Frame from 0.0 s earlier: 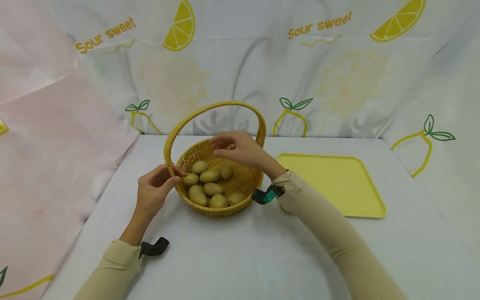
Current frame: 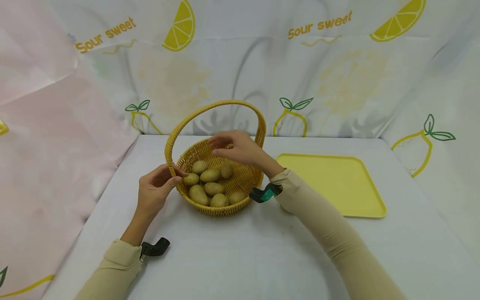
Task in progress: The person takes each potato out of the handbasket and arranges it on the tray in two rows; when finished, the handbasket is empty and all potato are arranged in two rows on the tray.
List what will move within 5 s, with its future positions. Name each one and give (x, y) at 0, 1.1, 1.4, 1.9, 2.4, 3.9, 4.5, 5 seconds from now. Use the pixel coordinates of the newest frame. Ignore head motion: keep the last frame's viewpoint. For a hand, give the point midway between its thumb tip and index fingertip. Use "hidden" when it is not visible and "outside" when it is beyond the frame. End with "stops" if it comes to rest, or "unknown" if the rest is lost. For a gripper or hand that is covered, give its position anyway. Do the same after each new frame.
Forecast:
small round potato: (199, 167) (199, 167) (199, 162) (200, 154) (217, 154) (276, 158) (285, 159) (288, 160)
right hand: (206, 149) (189, 167) (189, 160) (191, 154) (209, 153) (269, 157) (279, 157) (282, 158)

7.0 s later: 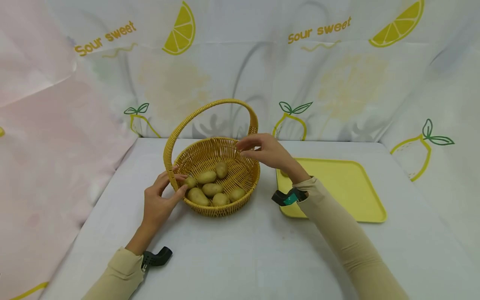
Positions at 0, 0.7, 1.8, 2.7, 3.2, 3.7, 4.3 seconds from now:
small brown oval potato: (221, 170) (221, 170) (222, 170) (218, 161) (221, 156) (226, 156) (240, 156)
right hand: (235, 150) (210, 158) (215, 168) (210, 161) (214, 157) (219, 155) (232, 156)

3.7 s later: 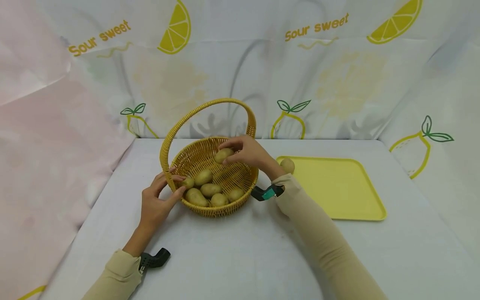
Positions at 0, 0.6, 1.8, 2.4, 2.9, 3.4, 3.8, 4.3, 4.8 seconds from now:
small brown oval potato: (223, 156) (237, 156) (273, 157) (284, 157) (294, 157) (301, 157) (305, 159) (307, 163) (306, 165)
right hand: (216, 155) (230, 156) (266, 156) (279, 157) (288, 157) (295, 157) (299, 158) (302, 162) (301, 164)

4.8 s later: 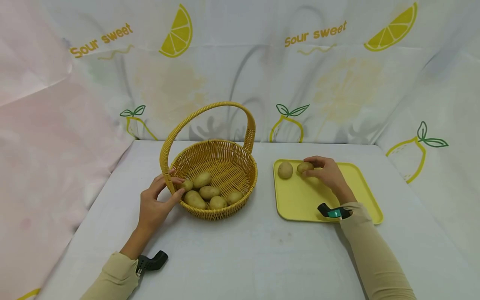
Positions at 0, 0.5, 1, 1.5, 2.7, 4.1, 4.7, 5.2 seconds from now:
pale oblong potato: (202, 180) (202, 180) (202, 180) (202, 180) (202, 180) (202, 179) (207, 174) (204, 164)
right hand: (300, 167) (300, 167) (300, 168) (301, 163) (220, 152) (196, 179) (198, 176) (195, 167)

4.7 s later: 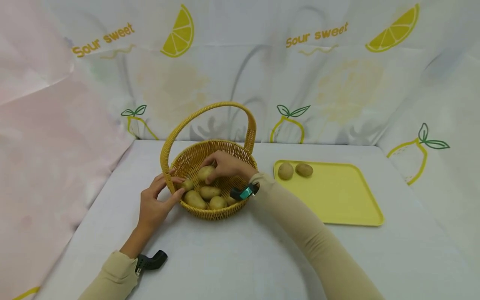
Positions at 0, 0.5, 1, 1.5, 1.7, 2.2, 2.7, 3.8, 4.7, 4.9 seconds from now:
pale oblong potato: (207, 173) (205, 164) (205, 161) (205, 161) (207, 161) (216, 161) (224, 162) (240, 166) (255, 167) (258, 166)
right hand: (199, 176) (195, 167) (195, 163) (195, 164) (197, 164) (206, 164) (214, 164) (230, 167) (245, 168) (249, 167)

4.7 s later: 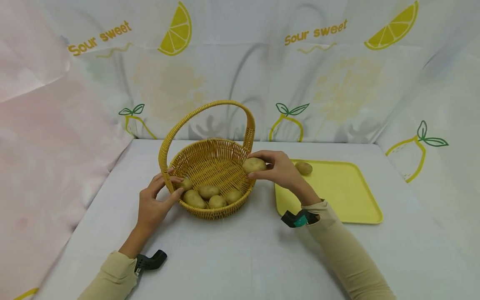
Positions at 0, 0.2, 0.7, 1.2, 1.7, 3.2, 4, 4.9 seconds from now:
pale oblong potato: (254, 166) (257, 165) (270, 164) (282, 162) (296, 155) (323, 159) (324, 164) (323, 168)
right hand: (244, 167) (248, 166) (261, 166) (274, 162) (288, 156) (317, 158) (317, 164) (318, 167)

